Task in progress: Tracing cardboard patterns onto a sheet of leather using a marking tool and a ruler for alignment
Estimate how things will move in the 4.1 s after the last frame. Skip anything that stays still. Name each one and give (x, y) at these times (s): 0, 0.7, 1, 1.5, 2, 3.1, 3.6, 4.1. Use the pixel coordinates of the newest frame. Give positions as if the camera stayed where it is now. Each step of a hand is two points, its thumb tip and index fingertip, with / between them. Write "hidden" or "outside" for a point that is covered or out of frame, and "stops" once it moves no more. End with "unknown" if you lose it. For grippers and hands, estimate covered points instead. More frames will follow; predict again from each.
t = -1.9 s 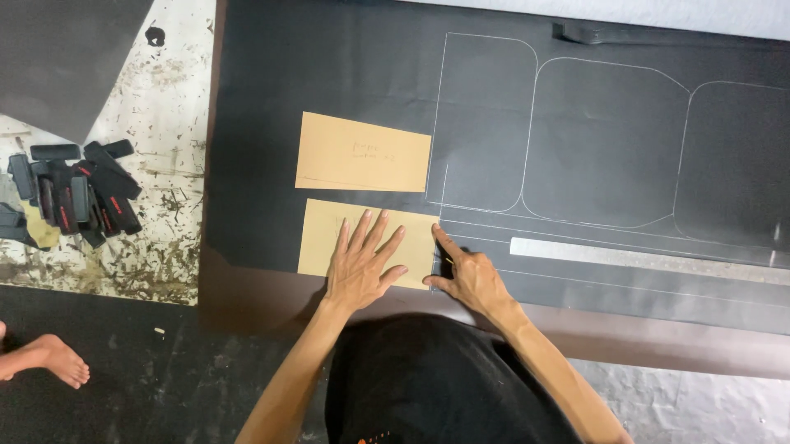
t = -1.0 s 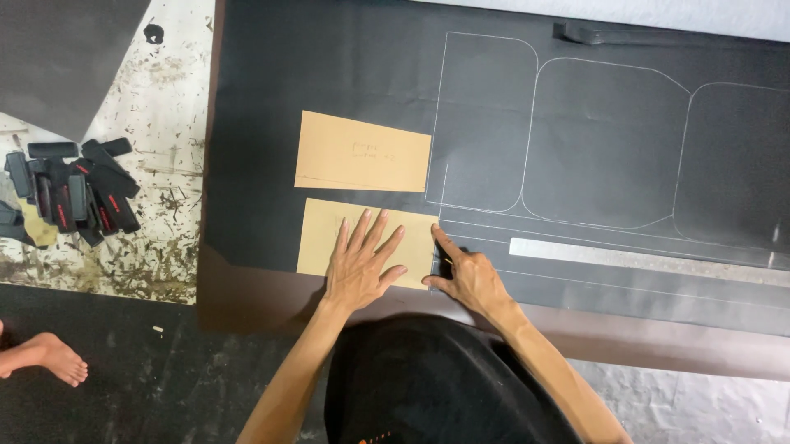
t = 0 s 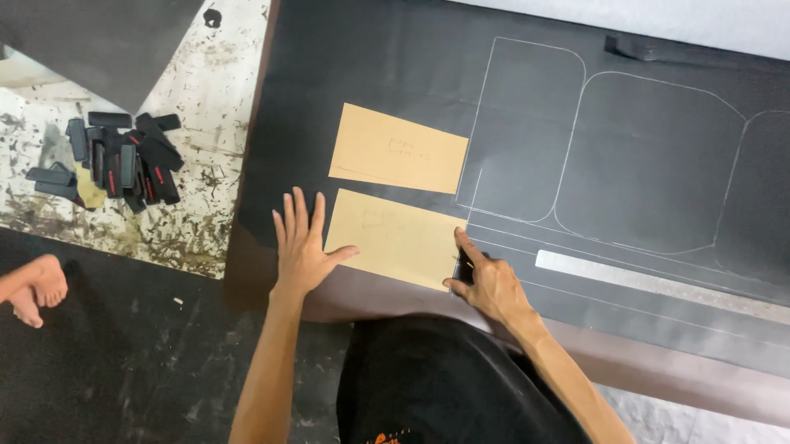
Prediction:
thin metal marking pen: (470, 264) (471, 265) (471, 265) (471, 264) (472, 264) (471, 263) (445, 267) (442, 269)
left hand: (359, 252)/(320, 196) (339, 245)/(290, 188) unknown
right hand: (447, 286)/(460, 233) (447, 284)/(459, 233) (448, 286)/(460, 234) (447, 286)/(460, 234) (446, 286)/(459, 234) (448, 288)/(460, 233) (444, 283)/(450, 234) (445, 282)/(433, 253)

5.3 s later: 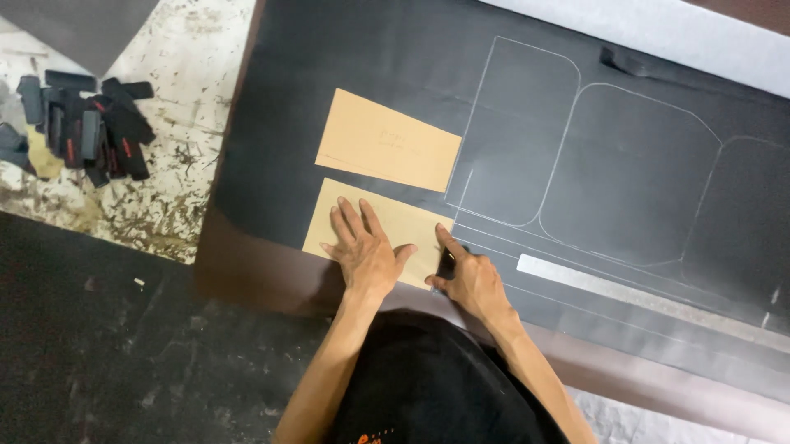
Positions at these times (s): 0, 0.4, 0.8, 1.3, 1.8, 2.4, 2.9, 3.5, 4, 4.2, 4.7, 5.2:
thin metal marking pen: (451, 257) (404, 211) (299, 231) (292, 240) (300, 219) (326, 169) (324, 170) (333, 178) (397, 197) (397, 197) (415, 207) (459, 220)
left hand: (412, 251)/(362, 206) (410, 253)/(356, 206) (402, 245)/(354, 203) (402, 245)/(364, 215) (405, 249)/(374, 228) (404, 255)/(360, 203) (404, 255)/(359, 203) (407, 254)/(361, 205) (410, 248)/(360, 202) (412, 250)/(362, 202) (414, 246)/(421, 228) (413, 249)/(423, 225)
right hand: (430, 286)/(440, 229) (409, 210)/(400, 219) (300, 235)/(293, 230) (287, 245)/(288, 244) (291, 228)/(298, 227) (326, 174)/(326, 171) (322, 169)/(327, 167) (336, 181)/(338, 178) (402, 205)/(399, 200) (403, 205)/(401, 200) (413, 213)/(412, 208) (463, 228)/(461, 223)

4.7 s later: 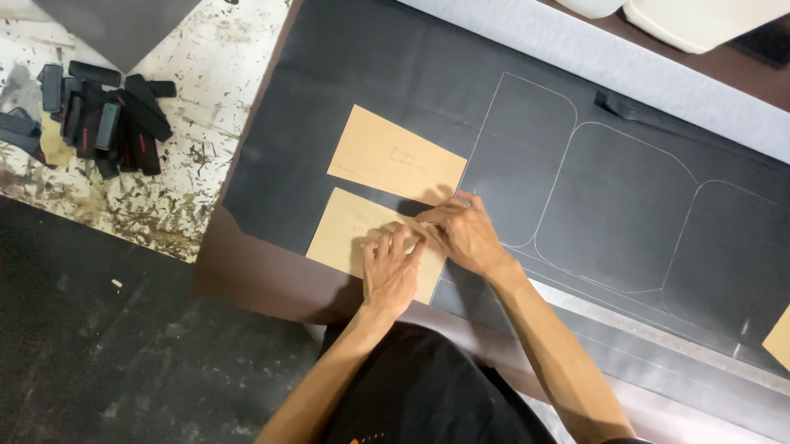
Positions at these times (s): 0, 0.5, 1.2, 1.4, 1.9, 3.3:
thin metal marking pen: (421, 222) (461, 238) (466, 240) (466, 240) (465, 242) (484, 289)
left hand: (415, 261)/(423, 243) (415, 263)/(426, 241) (424, 277)/(427, 239) stops
right hand: (419, 228)/(418, 223) (465, 246)/(463, 241) (471, 245)/(470, 243) (472, 243)/(472, 244) (468, 249)/(468, 248) (489, 285)/(485, 289)

